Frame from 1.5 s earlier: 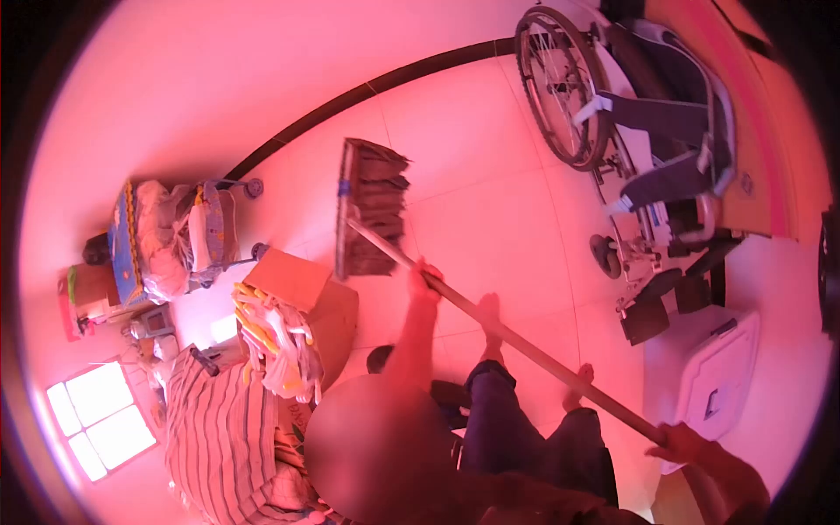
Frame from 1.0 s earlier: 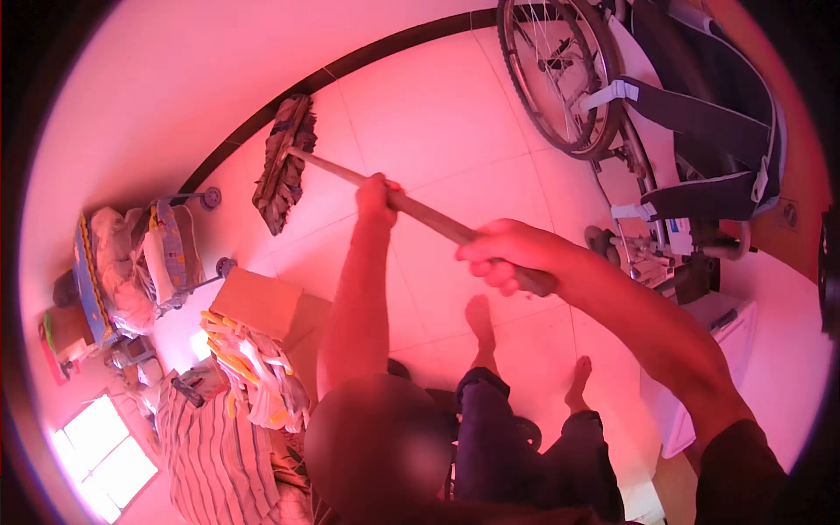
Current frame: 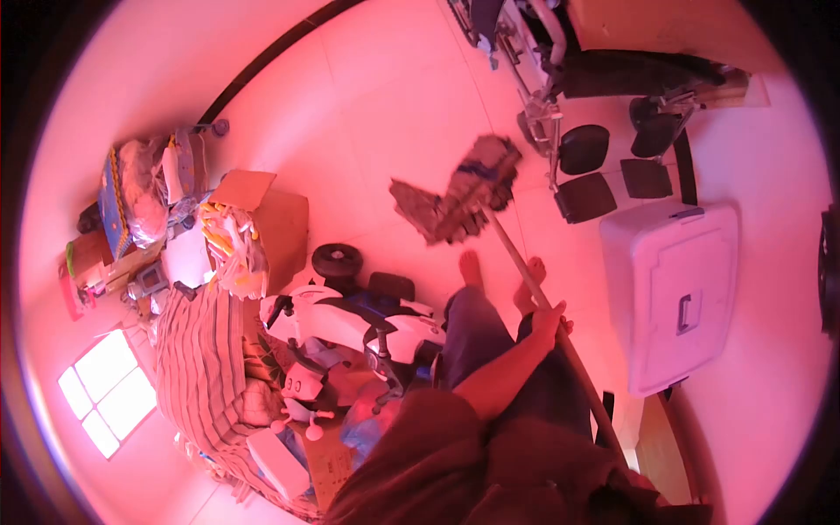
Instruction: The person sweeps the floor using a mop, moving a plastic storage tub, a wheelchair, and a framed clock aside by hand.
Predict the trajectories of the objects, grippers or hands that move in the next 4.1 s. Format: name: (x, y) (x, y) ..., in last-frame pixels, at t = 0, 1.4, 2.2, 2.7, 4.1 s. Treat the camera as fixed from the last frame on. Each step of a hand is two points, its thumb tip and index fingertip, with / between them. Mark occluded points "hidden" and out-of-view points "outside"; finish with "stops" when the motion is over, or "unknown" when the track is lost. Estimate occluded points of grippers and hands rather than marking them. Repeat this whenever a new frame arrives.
wooden-handled rag mop: (499, 230) (324, 236) (540, 362) (572, 391) (570, 360)
left hand: (560, 297)/(556, 310) (411, 245)/(416, 252) (607, 377)/(607, 380) (610, 387)/(609, 389) (571, 376)/(570, 380)
right hand: (607, 469)/(605, 460) (463, 407)/(471, 402) (639, 502)/(641, 499) outside (593, 506)/(588, 501)

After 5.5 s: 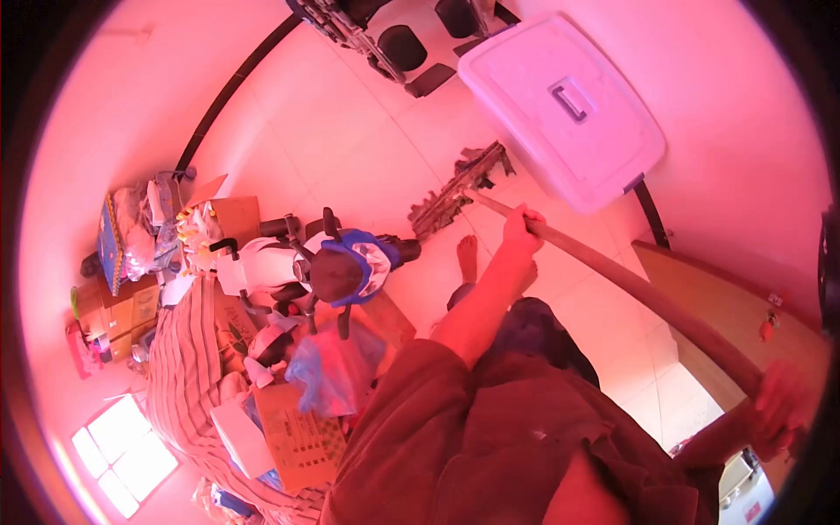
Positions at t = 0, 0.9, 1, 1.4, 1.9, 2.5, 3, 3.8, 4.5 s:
wooden-handled rag mop: (492, 205) (298, 156) (306, 164) (359, 181) (517, 198) (583, 295) (464, 241) (495, 186) (488, 224)
lidded plastic storage tub: (562, 112) (562, 112) (562, 112) (562, 112) (562, 112) (562, 112) (562, 112) (571, 118) (605, 240)
left hand: (524, 202)/(522, 210) (356, 155)/(356, 159) (363, 165)/(363, 170) (414, 186)/(415, 191) (544, 214)/(542, 221) (623, 297)/(621, 299) (450, 226)/(446, 230) (443, 214)/(465, 214) (451, 221)/(452, 221)
right hand: (778, 432)/(775, 422) (402, 211)/(401, 194) (378, 214)/(375, 198) (474, 246)/(475, 230) (686, 319)/(690, 307) (768, 448)/(765, 434) (706, 312)/(704, 293) (604, 203)/(605, 204) (596, 336)/(598, 333)

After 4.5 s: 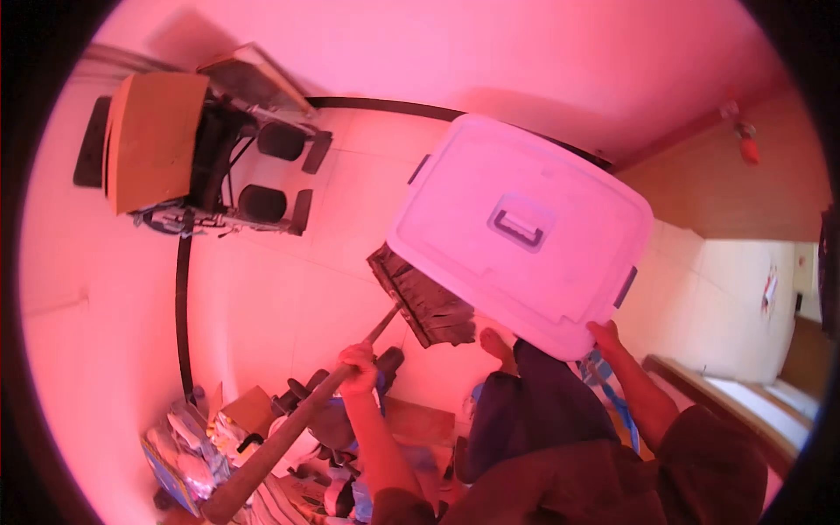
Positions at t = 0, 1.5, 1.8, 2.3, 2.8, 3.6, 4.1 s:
wooden-handled rag mop: (383, 325) (443, 294) (426, 307) (390, 322) (323, 364) (290, 373) (265, 361)
lidded plastic storage tub: (520, 234) (627, 241) (682, 268) (682, 268) (682, 268) hidden hidden
left hand: (349, 349)/(351, 347) (393, 340)/(409, 332) (384, 344)/(404, 335) (354, 341)/(360, 342) (273, 423)/(276, 423) (268, 422)/(272, 416) (252, 415)/(260, 414)
right hand: (589, 320)/(590, 314) (614, 280)/(612, 271) (537, 300)/(537, 292) (609, 330)/(608, 323) (587, 282)/(585, 276) (470, 165)/(471, 163) (233, 149)/(234, 146)

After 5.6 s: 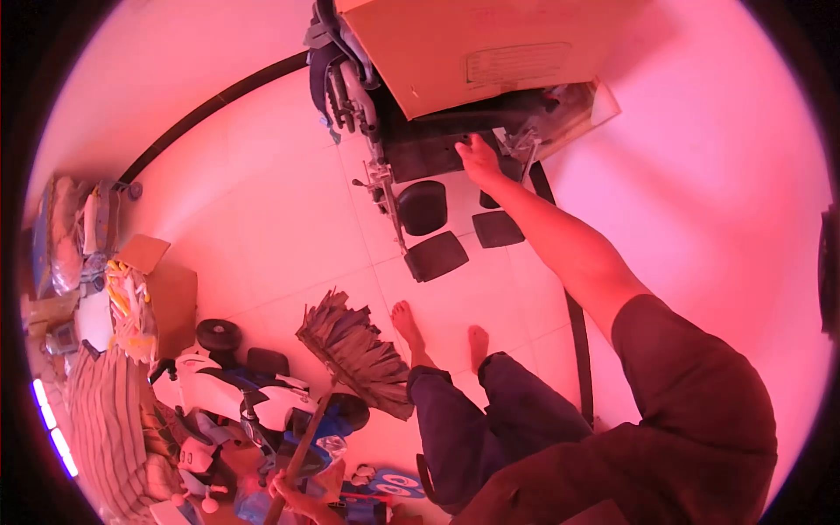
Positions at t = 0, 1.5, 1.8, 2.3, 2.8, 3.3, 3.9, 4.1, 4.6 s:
wooden-handled rag mop: (324, 400) (370, 360) (412, 337) (419, 332) (398, 317) stops
black wheelchair: (440, 144) (440, 144) (440, 144) (440, 144) (459, 145) (434, 157) (438, 158) (439, 161) (438, 193)
framed square clock: (577, 115) (571, 77) (562, 72) (559, 77) (347, 52) stops
left hand: (275, 481)/(281, 478) (372, 388)/(357, 383) (451, 334)/(448, 339) (473, 310)/(468, 314) (390, 158)/(372, 162) (389, 106)/(382, 106) (384, 109)/(382, 108) (376, 119)/(375, 117) (383, 155)/(362, 156)
right hand: (457, 142)/(463, 143) (628, 109)/(635, 108) (622, 103)/(627, 101) (622, 109)/(629, 108) (576, 114)/(576, 101) (555, 95)/(554, 95) (543, 92)/(538, 95) (535, 88)/(531, 93) (493, 111)/(494, 115)

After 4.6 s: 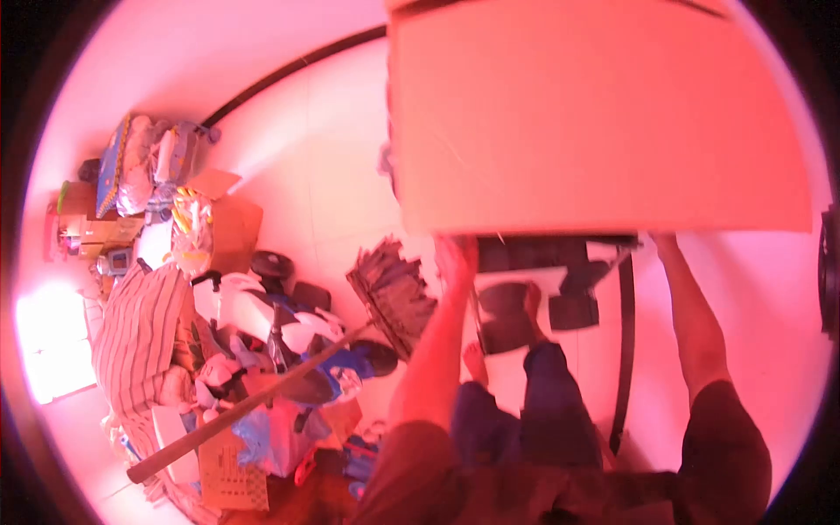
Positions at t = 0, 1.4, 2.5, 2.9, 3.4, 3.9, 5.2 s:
wooden-handled rag mop: (348, 339) (348, 339) (294, 29) outside (285, 56) (264, 83) hidden
black wheelchair: (538, 262) (492, 194) (495, 101) (495, 101) (495, 101) (495, 101) hidden
left hand: (472, 225)/(446, 215) (472, 290)/(459, 270) outside outside (298, 42)/(296, 47) (250, 68)/(251, 68) unknown
right hand: (646, 195)/(645, 198) (533, 292)/(539, 270) (542, 310)/(547, 304) (497, 201)/(505, 201) (366, 60)/(376, 62) outside unknown

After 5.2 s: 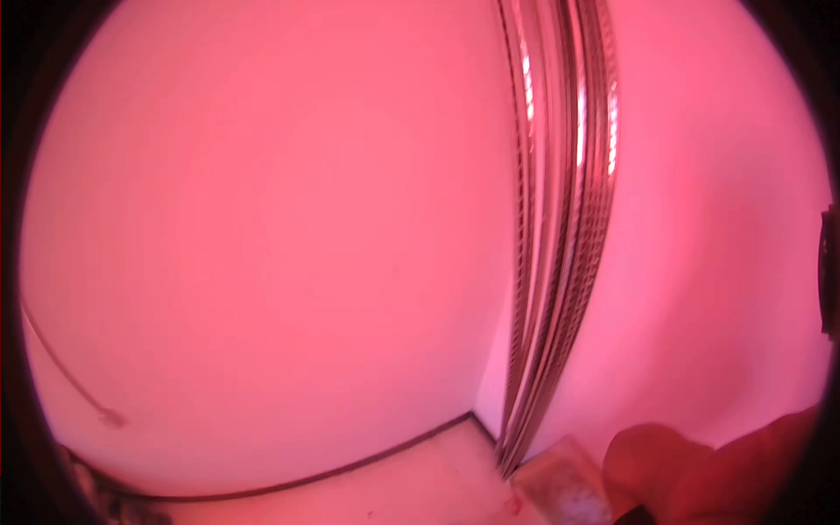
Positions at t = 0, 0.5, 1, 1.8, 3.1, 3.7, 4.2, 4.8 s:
wooden-handled rag mop: hidden hidden hidden hidden hidden hidden outside (592, 501)
bundle of long metal strips: (567, 210) hidden hidden (678, 393) stops

